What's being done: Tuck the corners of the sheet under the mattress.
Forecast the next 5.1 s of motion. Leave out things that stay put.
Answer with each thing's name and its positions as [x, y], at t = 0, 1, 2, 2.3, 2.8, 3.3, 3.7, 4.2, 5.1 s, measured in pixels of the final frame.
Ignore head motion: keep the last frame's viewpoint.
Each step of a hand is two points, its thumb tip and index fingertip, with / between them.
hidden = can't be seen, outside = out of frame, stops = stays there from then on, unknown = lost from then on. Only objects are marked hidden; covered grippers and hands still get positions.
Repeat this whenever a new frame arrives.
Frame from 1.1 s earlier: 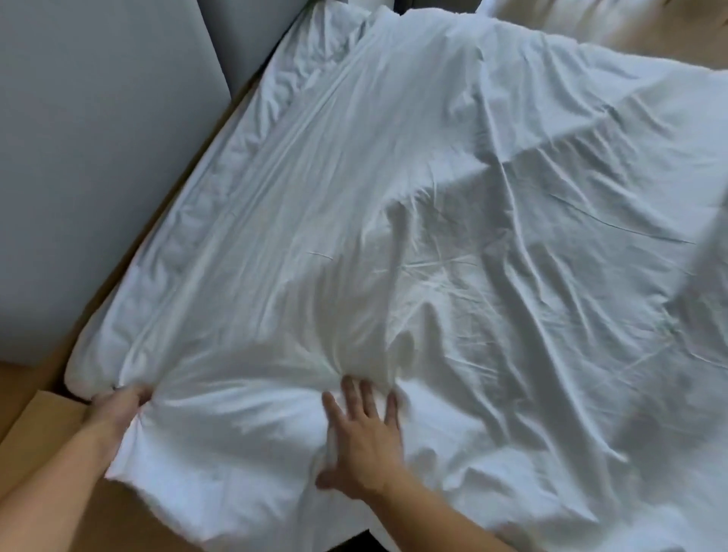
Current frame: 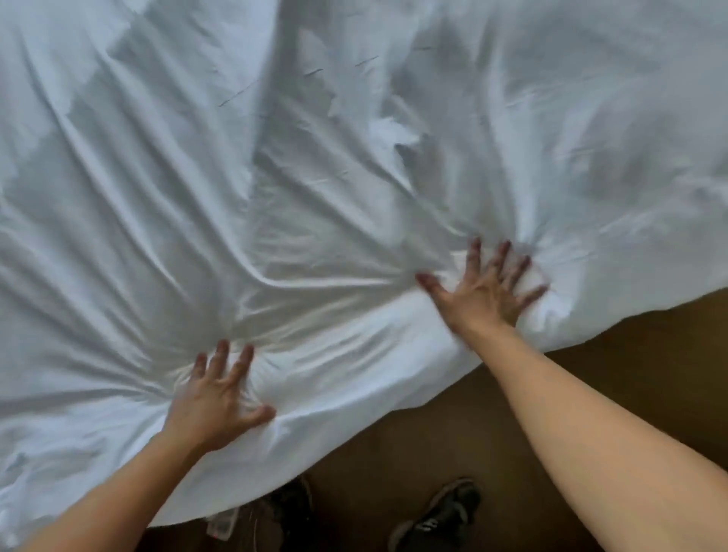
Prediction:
white duvet: [318, 193] [566, 2] outside outside outside outside outside outside outside
left hand: [273, 411]/[244, 350] outside/[697, 43] outside outside outside outside outside outside outside
right hand: [425, 271]/[476, 239] outside outside outside outside outside outside outside outside

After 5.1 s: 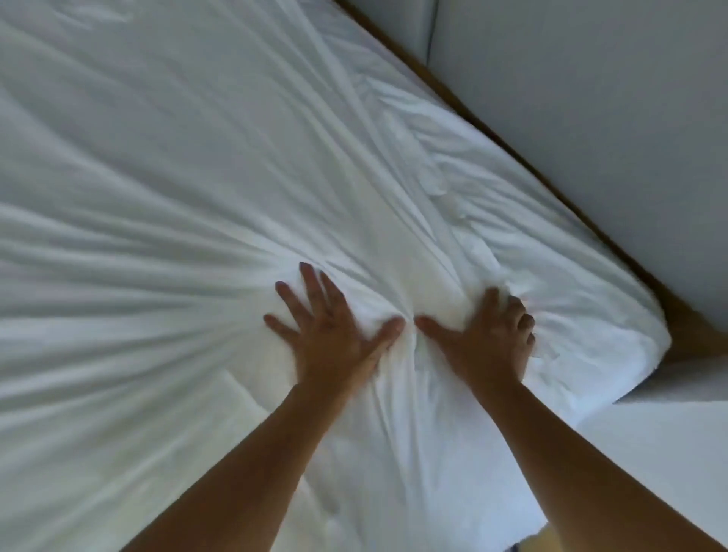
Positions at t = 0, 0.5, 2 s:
white duvet: [193, 273] [143, 242] [143, 469]
left hand: [396, 321]/[320, 277] [404, 290]/[403, 287] outside/[391, 467]
right hand: [418, 317]/[495, 296] [423, 344]/[410, 367] [560, 407]/[602, 369]

